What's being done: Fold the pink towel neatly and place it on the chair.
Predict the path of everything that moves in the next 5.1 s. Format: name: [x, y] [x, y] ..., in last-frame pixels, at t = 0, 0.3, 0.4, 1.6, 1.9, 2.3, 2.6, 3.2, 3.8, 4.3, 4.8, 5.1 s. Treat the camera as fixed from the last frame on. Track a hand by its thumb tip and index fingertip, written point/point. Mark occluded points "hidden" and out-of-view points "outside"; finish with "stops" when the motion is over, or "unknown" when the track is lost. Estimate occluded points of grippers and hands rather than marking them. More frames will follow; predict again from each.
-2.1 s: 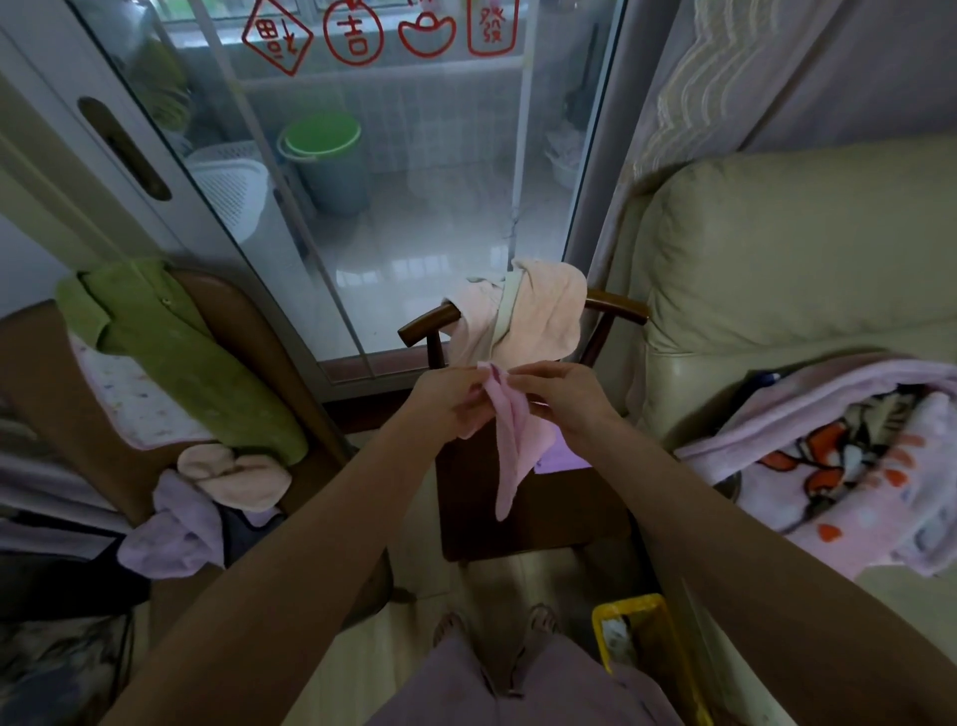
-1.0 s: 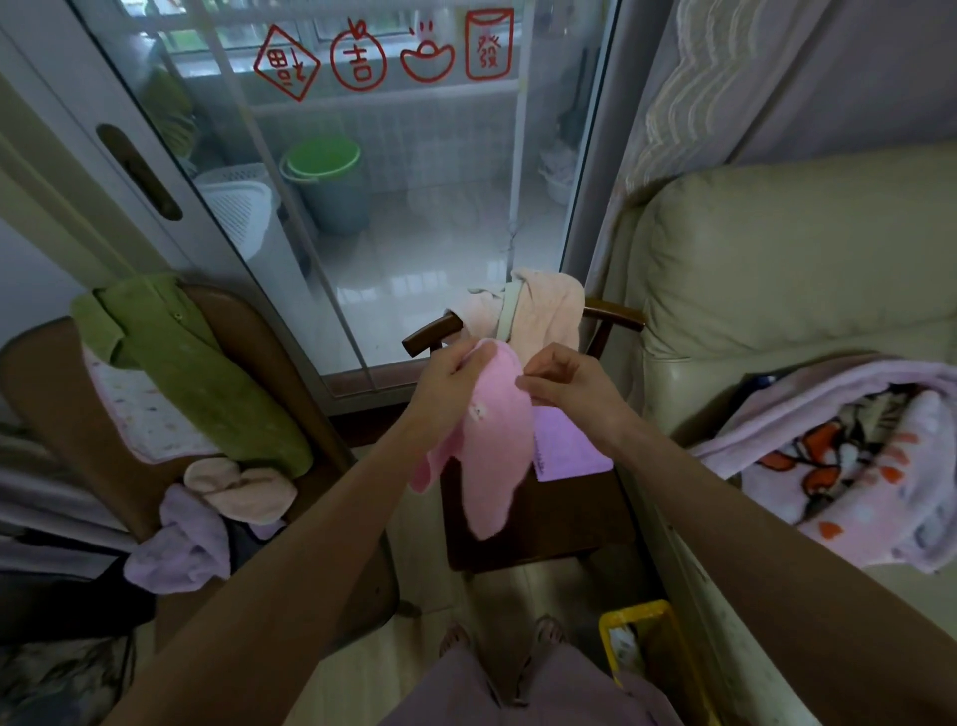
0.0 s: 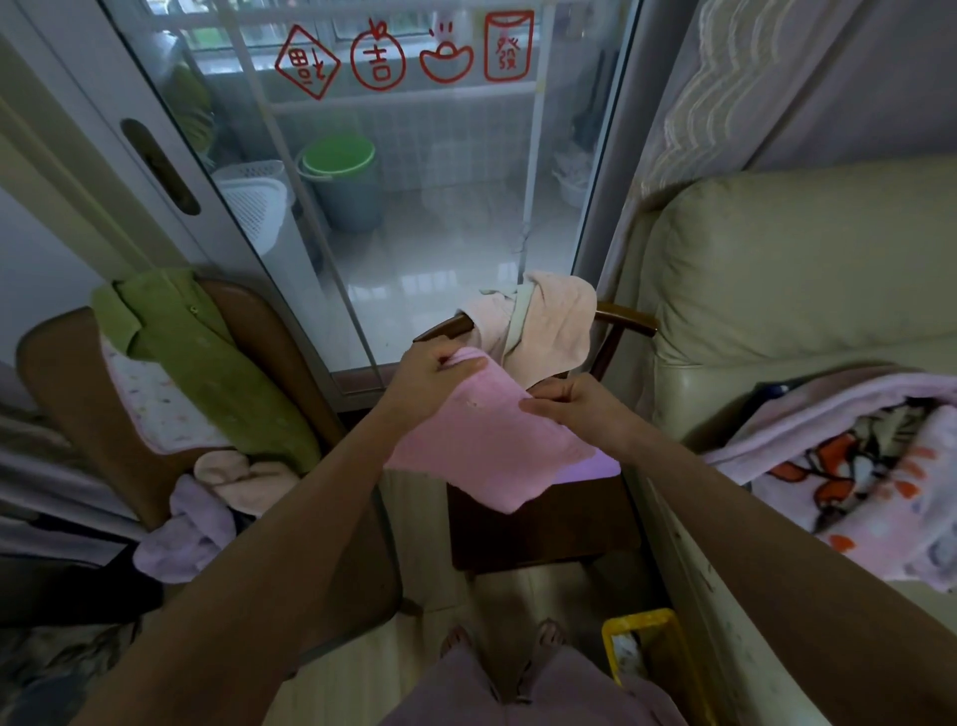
pink towel: [489, 434] [519, 418] [536, 428] [526, 443] [522, 437] [519, 455] [514, 510] [504, 446] [505, 520] [505, 518] [503, 513] [500, 512]
left hand: [482, 358]/[480, 367] [489, 372]/[507, 365] [498, 376]/[515, 378] [466, 398]/[458, 410] [460, 385]/[457, 400] [464, 391]/[465, 410] [456, 483]/[456, 482] [463, 448]/[467, 450] [468, 558]/[470, 567] [478, 536]/[472, 534] [471, 482]/[470, 485] [468, 485]/[468, 483]
right hand: [524, 402]/[520, 411] [529, 390]/[531, 399] [528, 389]/[530, 396] [568, 389]/[587, 394] [578, 394]/[580, 380] [599, 390]/[591, 393] [589, 478]/[575, 470] [552, 445]/[546, 447] [543, 558]/[540, 553] [549, 556]/[537, 556] [521, 486]/[519, 486] [521, 486]/[520, 484]

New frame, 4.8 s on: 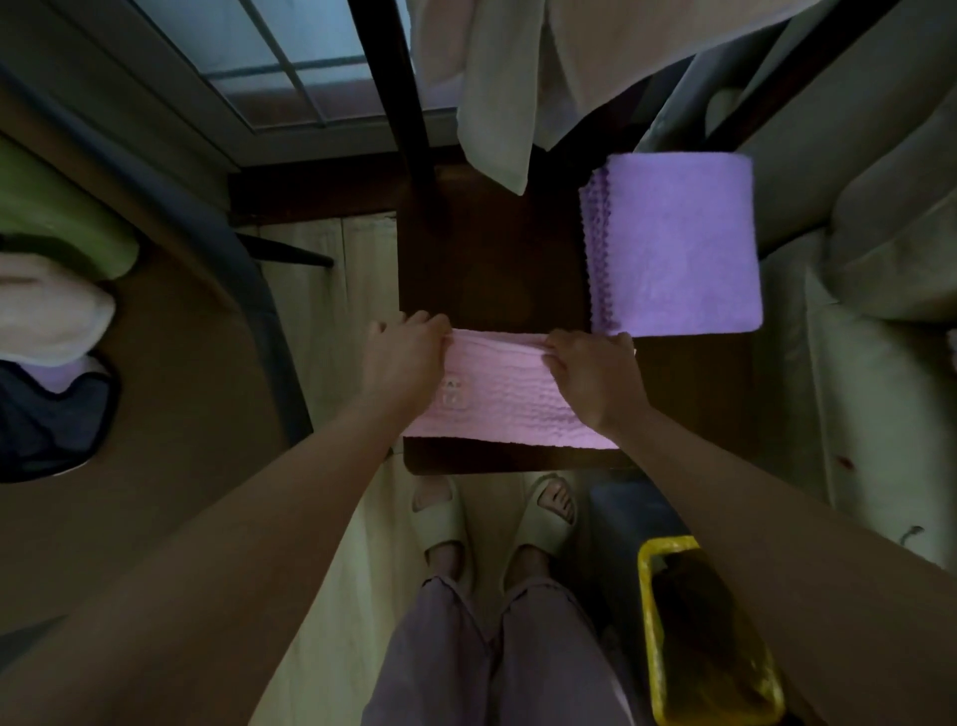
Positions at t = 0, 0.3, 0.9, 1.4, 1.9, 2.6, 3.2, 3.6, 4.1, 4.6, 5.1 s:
pink towel: [505, 389] [500, 385] [488, 398] [496, 396] [494, 398] [495, 396] [506, 390] [506, 388] [495, 387] [475, 388] [464, 382]
left hand: [444, 326]/[446, 328] [439, 329]/[443, 323] [495, 400]/[504, 347] [507, 406]/[514, 351] [504, 405]/[518, 355] [507, 398]/[521, 350] [497, 378]/[502, 328] [463, 340]/[441, 291] [407, 327]/[404, 351] [387, 333]/[400, 344] [363, 330]/[368, 339]
right hand: [547, 342]/[542, 338] [546, 341]/[546, 333] [567, 365]/[573, 361] [579, 361]/[580, 383] [544, 358]/[553, 386] [573, 353]/[576, 369] [519, 387]/[534, 341] [550, 386]/[574, 340] [474, 388]/[486, 340] [462, 397]/[466, 349] [473, 378]/[486, 331]

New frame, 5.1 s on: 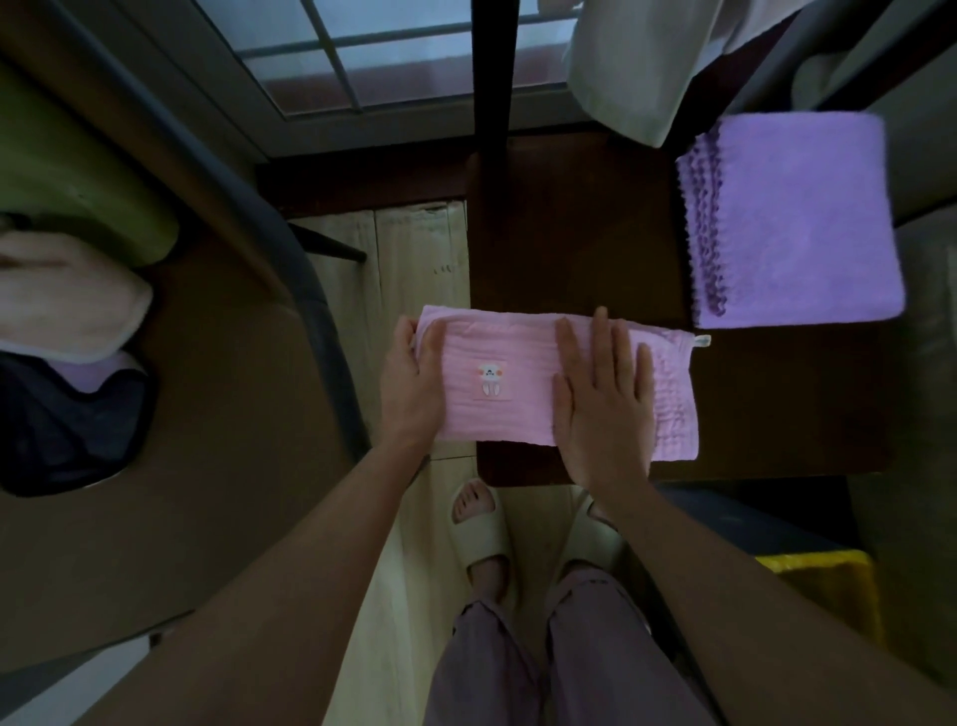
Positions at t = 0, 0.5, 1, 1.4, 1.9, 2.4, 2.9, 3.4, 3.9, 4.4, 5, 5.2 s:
pink towel: [550, 380] [645, 390] [643, 394] [641, 391] [654, 408] [725, 386] [671, 372] [694, 354] [661, 323] [574, 248] [566, 209] [590, 207]
left hand: [438, 320]/[439, 331] [613, 342]/[602, 343] [598, 330]/[595, 299] [607, 339]/[591, 319] [612, 364]/[604, 371] [641, 342]/[631, 360] [631, 292]/[590, 288] [619, 346]/[649, 304] [582, 273]/[594, 319] [519, 208]/[485, 172] [554, 219]/[534, 155] [549, 220]/[516, 181]
right hand: [557, 376]/[570, 323] [735, 375]/[691, 371] [652, 351]/[671, 382] [685, 339]/[689, 345] [644, 352]/[662, 359] [717, 315]/[730, 319] [673, 327]/[695, 329] [704, 317]/[732, 309] [685, 256]/[713, 233] [616, 223]/[645, 185] [576, 218]/[601, 165] [638, 239]/[648, 200]

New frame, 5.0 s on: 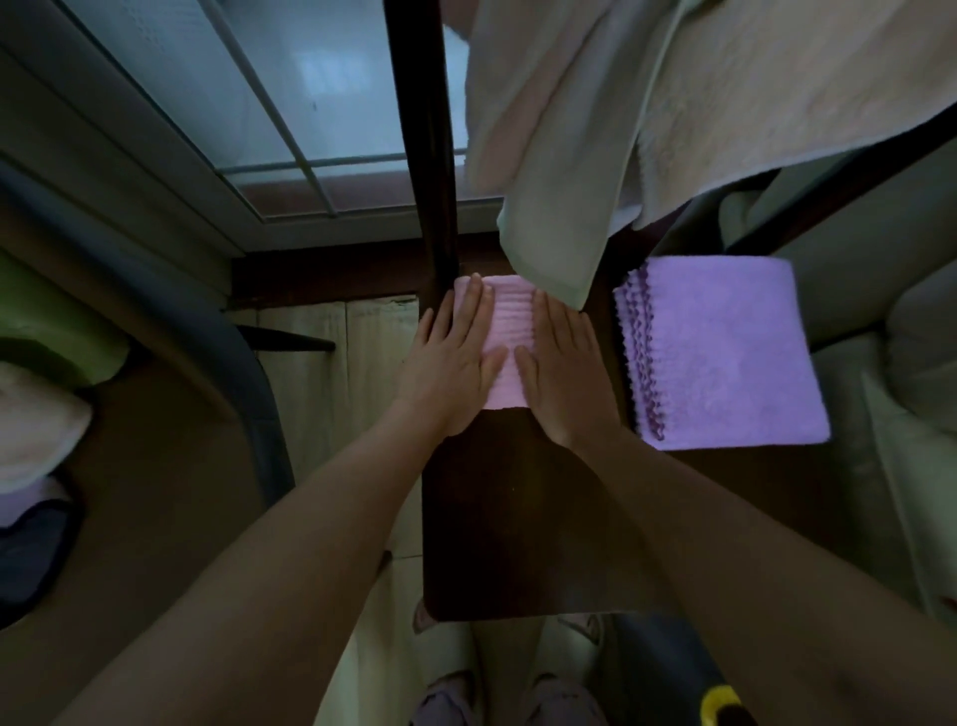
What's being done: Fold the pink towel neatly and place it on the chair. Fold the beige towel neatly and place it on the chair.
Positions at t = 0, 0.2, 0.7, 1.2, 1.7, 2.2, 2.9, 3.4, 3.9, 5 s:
beige towel: [785, 82] [785, 82] outside outside hidden hidden hidden outside [716, 659] [564, 566]
left hand: [500, 344]/[481, 285] [491, 353]/[463, 312] outside unknown
right hand: [520, 345]/[543, 294] [573, 373]/[583, 333] unknown

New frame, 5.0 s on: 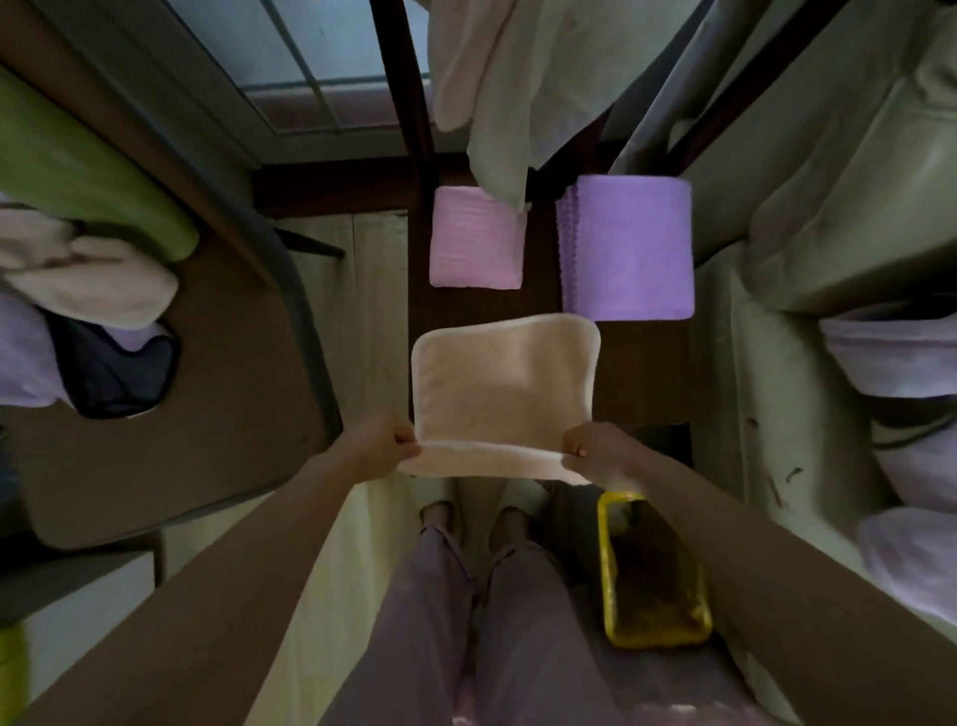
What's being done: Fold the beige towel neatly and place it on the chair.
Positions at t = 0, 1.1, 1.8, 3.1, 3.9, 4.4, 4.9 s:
beige towel: [502, 395] [494, 377] [496, 365] [496, 363] [489, 366] [485, 364] [542, 369]
left hand: [418, 441]/[413, 451] [439, 372]/[426, 394] [511, 399]/[506, 342] [514, 405]/[507, 339] [411, 336]/[408, 345] [395, 328]/[402, 336] [533, 351]/[552, 355]
right hand: [563, 451]/[570, 463] [547, 336]/[544, 328] [586, 388]/[612, 388] [590, 342]/[597, 347] [495, 362]/[512, 328] [484, 362]/[503, 325] [594, 345]/[570, 346]

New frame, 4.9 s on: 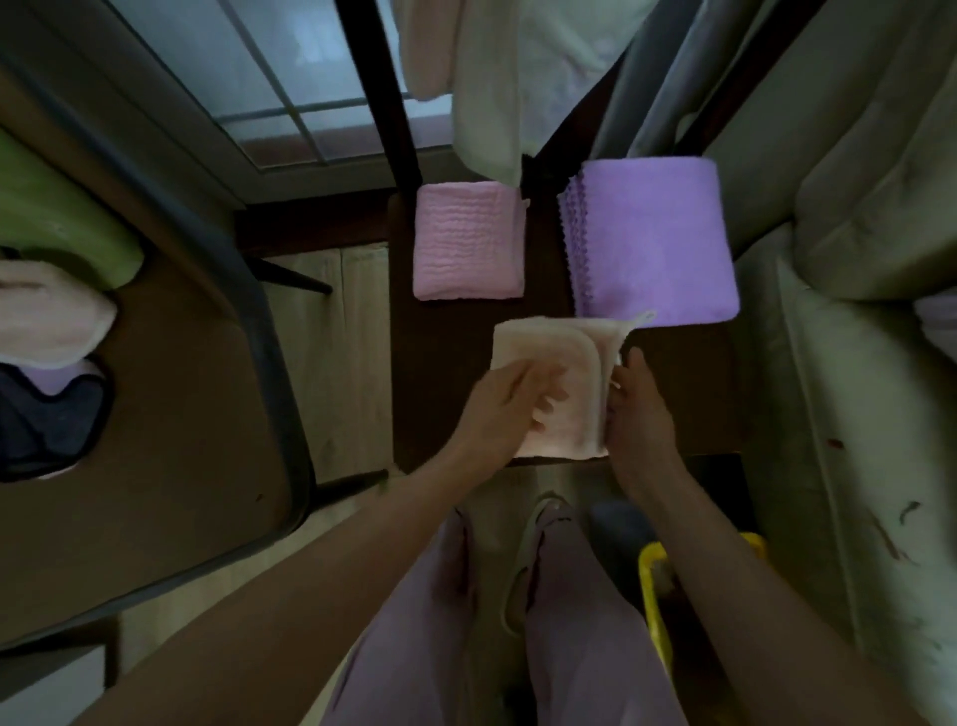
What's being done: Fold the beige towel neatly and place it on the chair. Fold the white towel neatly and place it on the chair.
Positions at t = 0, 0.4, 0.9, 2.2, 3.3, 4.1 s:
beige towel: [556, 386] [573, 389] [566, 387] [687, 192] hidden hidden
white towel: [531, 75] [531, 75] [531, 75] [531, 75] outside hidden
left hand: [543, 364]/[567, 368] [537, 363]/[538, 322] [559, 402]/[562, 346] [609, 203]/[577, 181] outside unknown
right hand: [619, 354]/[589, 359] [597, 374]/[599, 364] [611, 379]/[625, 370] [714, 182]/[736, 177] outside unknown

